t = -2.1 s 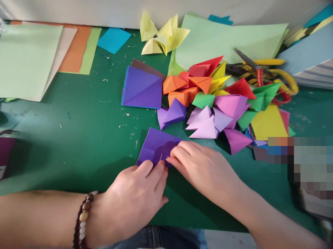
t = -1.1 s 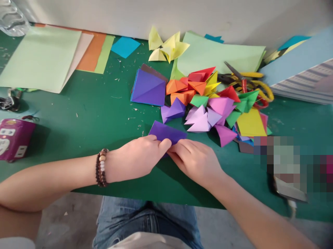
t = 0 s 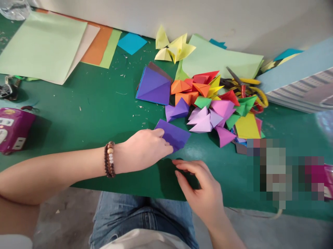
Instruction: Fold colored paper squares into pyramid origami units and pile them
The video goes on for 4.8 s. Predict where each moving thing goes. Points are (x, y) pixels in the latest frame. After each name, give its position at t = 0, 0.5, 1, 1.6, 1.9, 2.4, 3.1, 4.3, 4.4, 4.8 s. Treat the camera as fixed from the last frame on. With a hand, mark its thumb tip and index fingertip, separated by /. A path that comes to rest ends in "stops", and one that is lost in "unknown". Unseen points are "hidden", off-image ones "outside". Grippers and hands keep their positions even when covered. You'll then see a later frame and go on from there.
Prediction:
left hand: (159, 150)/(160, 155) (157, 160)/(159, 156) (158, 157)/(162, 155) (160, 160)/(163, 155) (165, 168)/(167, 154) (162, 159)/(171, 145) (152, 154)/(171, 140) (157, 155)/(163, 156) (157, 156)/(162, 156) (161, 157)/(166, 156)
right hand: (178, 172)/(175, 170) (180, 165)/(178, 165) (182, 162)/(180, 161) (196, 154)/(195, 154) (192, 149)/(191, 147) (177, 147)/(176, 150) (164, 155)/(164, 161) (182, 151)/(180, 154) (178, 151)/(176, 156) (199, 148)/(197, 143)

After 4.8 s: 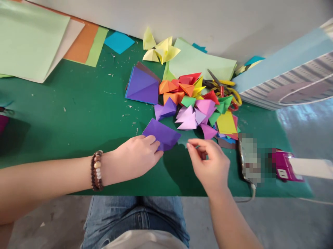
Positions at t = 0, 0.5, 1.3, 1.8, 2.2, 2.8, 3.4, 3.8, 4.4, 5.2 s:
purple origami paper: (161, 136) (163, 141) (163, 139) (163, 139) (163, 139) (155, 132) stops
left hand: (151, 157)/(156, 155) (157, 173)/(162, 153) (152, 178)/(160, 156) (151, 181)/(158, 157) (156, 186)/(157, 152) (159, 192)/(154, 150) (158, 192)/(156, 153) (159, 191)/(155, 154) (159, 190)/(154, 154) (157, 177)/(156, 149)
right hand: (187, 146)/(184, 141) (181, 152)/(171, 151) (164, 151)/(171, 153) (164, 154)/(172, 155) (183, 146)/(173, 145) (170, 142)/(170, 147) (158, 138)/(164, 138) stops

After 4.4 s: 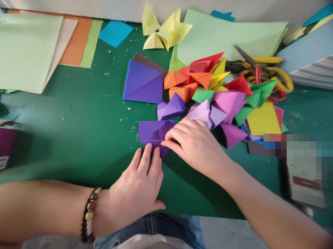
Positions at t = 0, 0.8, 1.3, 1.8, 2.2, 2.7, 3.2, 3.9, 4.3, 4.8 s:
purple origami paper: (158, 138) (158, 137) (158, 136) (158, 136) (158, 136) (159, 135) (159, 134) (146, 140) stops
left hand: (163, 204)/(159, 162) (162, 190)/(160, 157) (159, 190)/(161, 155) (154, 187)/(162, 155) (156, 188)/(160, 156) (158, 182)/(161, 157) (157, 182)/(163, 151) (162, 193)/(157, 161) (161, 189)/(157, 161) (161, 189)/(158, 160)
right hand: (162, 141)/(170, 142) (162, 142)/(170, 142) (164, 140)/(169, 142) (164, 139)/(169, 142) (164, 139)/(168, 140) (171, 149)/(173, 155) (166, 156)/(171, 165) (170, 154)/(170, 153) (169, 153)/(171, 157) (169, 145)/(173, 147)

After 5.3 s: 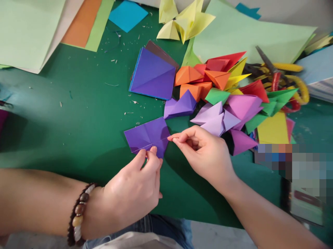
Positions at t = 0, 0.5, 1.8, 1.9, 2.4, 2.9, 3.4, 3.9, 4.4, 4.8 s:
purple origami paper: (148, 137) (149, 137) (150, 137) (149, 137) (147, 134) (155, 144) (162, 146) (163, 146) (162, 142) (178, 154)
left hand: (159, 190)/(158, 161) (159, 190)/(159, 160) (160, 189)/(158, 160) (159, 185)/(157, 160) (156, 164)/(159, 155) (159, 166)/(163, 161) (148, 169)/(158, 170) (159, 171)/(159, 163) (154, 163)/(161, 161) (161, 179)/(166, 177)
right hand: (176, 140)/(180, 143) (178, 136)/(176, 136) (180, 143)/(176, 138) (180, 140)/(175, 134) (181, 138)/(172, 132) (177, 138)/(162, 130) (183, 140)/(162, 132) (197, 147)/(174, 143) (190, 154)/(181, 154) (200, 189)/(186, 192)

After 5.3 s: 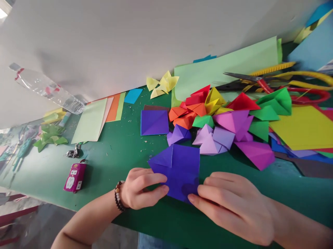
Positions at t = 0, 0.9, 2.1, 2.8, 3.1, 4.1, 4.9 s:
left hand: (163, 187)/(166, 190) (172, 184)/(171, 182) (175, 217)/(175, 189) (176, 218)/(177, 190) (177, 215)/(181, 186) (176, 212)/(180, 189) (176, 211)/(179, 190)
right hand: (200, 200)/(190, 203) (196, 183)/(190, 185) (193, 180)/(191, 183) (185, 176)/(192, 178) (185, 176)/(190, 178) (184, 173)/(192, 179) (183, 172)/(192, 179)

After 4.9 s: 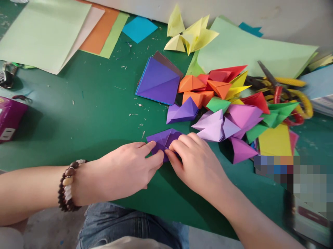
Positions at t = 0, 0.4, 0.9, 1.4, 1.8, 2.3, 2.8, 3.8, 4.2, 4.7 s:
purple origami paper: (165, 143) (165, 143) (165, 144) (168, 143) (167, 144) (167, 143) (167, 143) (157, 142) stops
left hand: (147, 184)/(158, 165) (147, 186)/(155, 165) (149, 190)/(159, 163) (150, 185)/(160, 162) (150, 184)/(160, 162) (150, 183)/(159, 161) (149, 184)/(161, 161) (163, 180)/(157, 166) stops
right hand: (168, 149)/(173, 157) (168, 150)/(173, 156) (173, 150)/(172, 147) (170, 159)/(175, 170) (163, 163)/(167, 173) (158, 166)/(160, 172) (163, 166)/(166, 174) (172, 160)/(173, 164) (173, 153)/(173, 157) (178, 148)/(182, 152)

